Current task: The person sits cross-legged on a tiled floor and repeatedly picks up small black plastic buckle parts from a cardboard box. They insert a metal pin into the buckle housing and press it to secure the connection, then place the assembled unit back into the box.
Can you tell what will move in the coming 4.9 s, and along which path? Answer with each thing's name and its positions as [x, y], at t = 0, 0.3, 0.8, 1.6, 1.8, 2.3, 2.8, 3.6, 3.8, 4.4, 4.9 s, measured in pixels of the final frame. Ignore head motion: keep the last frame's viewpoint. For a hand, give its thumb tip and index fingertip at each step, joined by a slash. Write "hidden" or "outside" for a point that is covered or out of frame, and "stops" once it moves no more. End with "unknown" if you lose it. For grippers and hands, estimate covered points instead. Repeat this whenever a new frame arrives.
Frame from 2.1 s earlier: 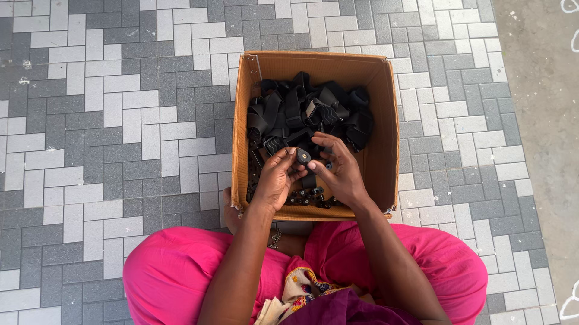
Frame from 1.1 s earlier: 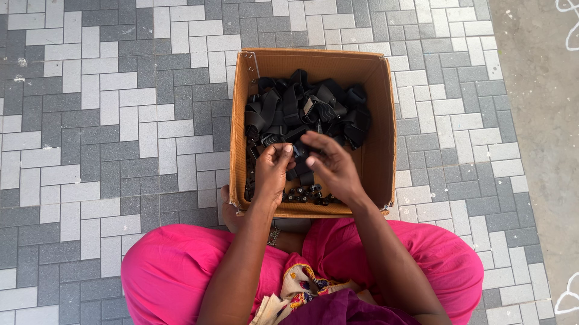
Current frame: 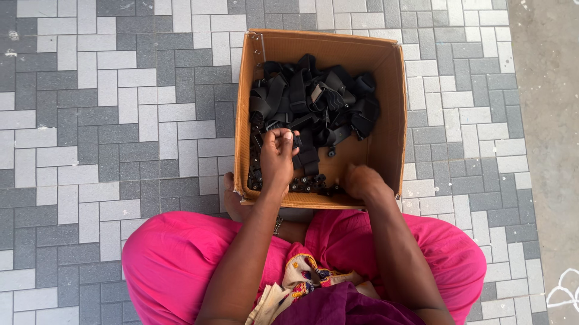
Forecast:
black plastic buckle housing: [297, 142] [298, 144] [305, 154] [301, 154] [301, 153] [303, 156] [305, 158] [298, 156] [279, 147] [281, 146] [301, 155]
left hand: [291, 133]/[294, 133] [289, 133]/[293, 133] [302, 135]/[305, 144] [325, 151]/[322, 145] [326, 153]/[321, 147] [327, 152]/[318, 141] [328, 150]/[326, 140] [297, 135]/[292, 131] [270, 132]/[267, 128] [279, 133]/[277, 127] [317, 149]/[318, 146]
right hand: [333, 177]/[347, 168] [329, 197]/[336, 192] [318, 164]/[314, 146] [330, 151]/[330, 143] [329, 151]/[330, 143] [328, 154]/[330, 145] [331, 151]/[331, 143] [332, 182]/[328, 155] [326, 194]/[323, 181] [337, 186]/[333, 185] [323, 155]/[320, 140]

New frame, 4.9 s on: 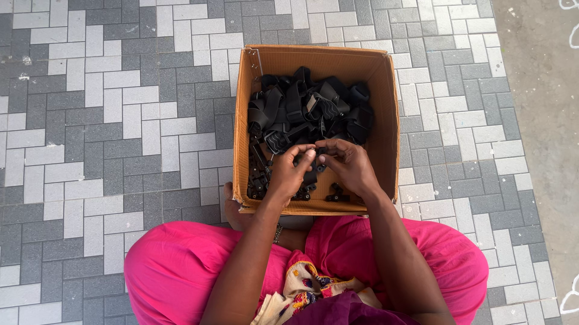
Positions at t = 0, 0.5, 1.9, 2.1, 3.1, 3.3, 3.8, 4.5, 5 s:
round black part with metal pin: [320, 152] [317, 144] [322, 139] [321, 140] [317, 144] [315, 145] [320, 143] stops
left hand: [314, 152]/[315, 149] [313, 156]/[310, 152] [292, 137]/[307, 154] [294, 137]/[308, 157] [289, 136]/[302, 160] [291, 139]/[303, 139] [290, 133]/[302, 159] [283, 137]/[306, 154] [295, 136]/[305, 168]
right hand: [319, 157]/[316, 143] [325, 148]/[325, 141] [329, 145]/[328, 136] [328, 146]/[327, 137] stops

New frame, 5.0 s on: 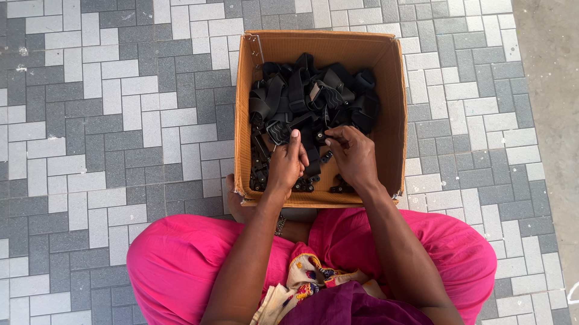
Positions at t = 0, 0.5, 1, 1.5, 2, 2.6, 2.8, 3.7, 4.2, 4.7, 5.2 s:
black plastic buckle housing: hidden [293, 151] [305, 147] [309, 144] [311, 141] [309, 146] [311, 145] [306, 142] [310, 145] [315, 146] [316, 141]
round black part with metal pin: [320, 136] [314, 143] [313, 146] [317, 141] [317, 139] [317, 145] [318, 142] [313, 142] hidden hidden hidden
left hand: [296, 129]/[306, 161] [286, 134]/[298, 135] [297, 139]/[307, 135] [317, 145]/[312, 142] [315, 140]/[314, 144] [304, 137]/[305, 155] [305, 138]/[306, 156] [297, 137]/[300, 154] [299, 136]/[305, 149] [306, 139]/[310, 130] [316, 148]/[319, 128]
right hand: [327, 140]/[327, 134] [321, 147]/[321, 138] [310, 156]/[309, 138] [316, 144]/[322, 135] [319, 143]/[321, 141] [331, 137]/[324, 121] [324, 140]/[319, 126] [322, 142]/[318, 130] [340, 162]/[340, 151] [328, 191]/[332, 183] [337, 175]/[338, 181]

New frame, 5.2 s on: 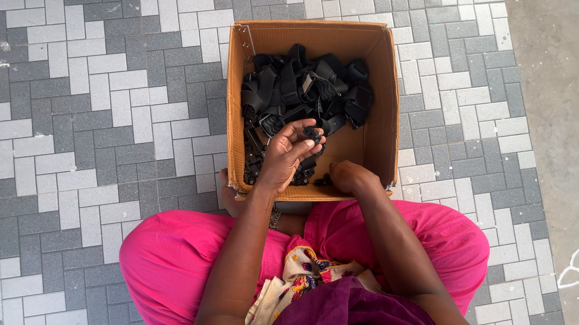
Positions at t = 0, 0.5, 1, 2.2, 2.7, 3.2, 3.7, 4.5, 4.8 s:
left hand: [312, 141]/[314, 122] [313, 139]/[317, 128] [308, 135]/[315, 129] [309, 135]/[314, 135] [310, 135]/[314, 133] [309, 135]/[314, 134] [303, 132]/[309, 133] [308, 135]/[312, 134] [309, 136]/[313, 136]
right hand: [334, 168]/[334, 174] [335, 131]/[332, 122] [327, 142]/[323, 125] [320, 141]/[319, 122] [322, 142]/[322, 122] [321, 137]/[320, 124] [330, 135]/[337, 126] [321, 140]/[323, 127] [322, 137]/[321, 130]

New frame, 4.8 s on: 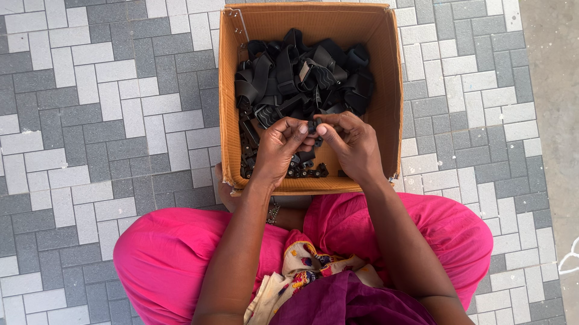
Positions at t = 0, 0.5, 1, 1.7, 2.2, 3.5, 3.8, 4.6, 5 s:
left hand: [306, 127]/[310, 127] [303, 126]/[307, 127] [307, 129]/[311, 129] [303, 126]/[307, 129] [308, 129]/[311, 130] [304, 124]/[308, 127] [305, 125]/[310, 127] [319, 133]/[313, 131] [314, 129]/[318, 142]
right hand: [319, 129]/[318, 120] [317, 136]/[317, 115] [322, 123]/[321, 123] [319, 138]/[317, 120] [323, 120]/[326, 124] [316, 131]/[319, 112] [315, 130]/[318, 111] [326, 117]/[318, 109] [317, 124]/[317, 107]

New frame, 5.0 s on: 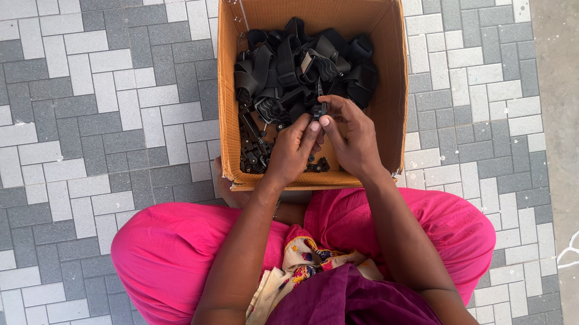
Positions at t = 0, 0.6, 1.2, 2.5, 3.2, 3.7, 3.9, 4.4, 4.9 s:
right hand: [321, 117]/[322, 99] [344, 101]/[328, 116] [321, 122]/[324, 105] [334, 108]/[329, 100] [328, 117]/[329, 101] [331, 110]/[324, 105] [325, 118]/[325, 101] [322, 119]/[320, 102] [327, 122]/[326, 109]

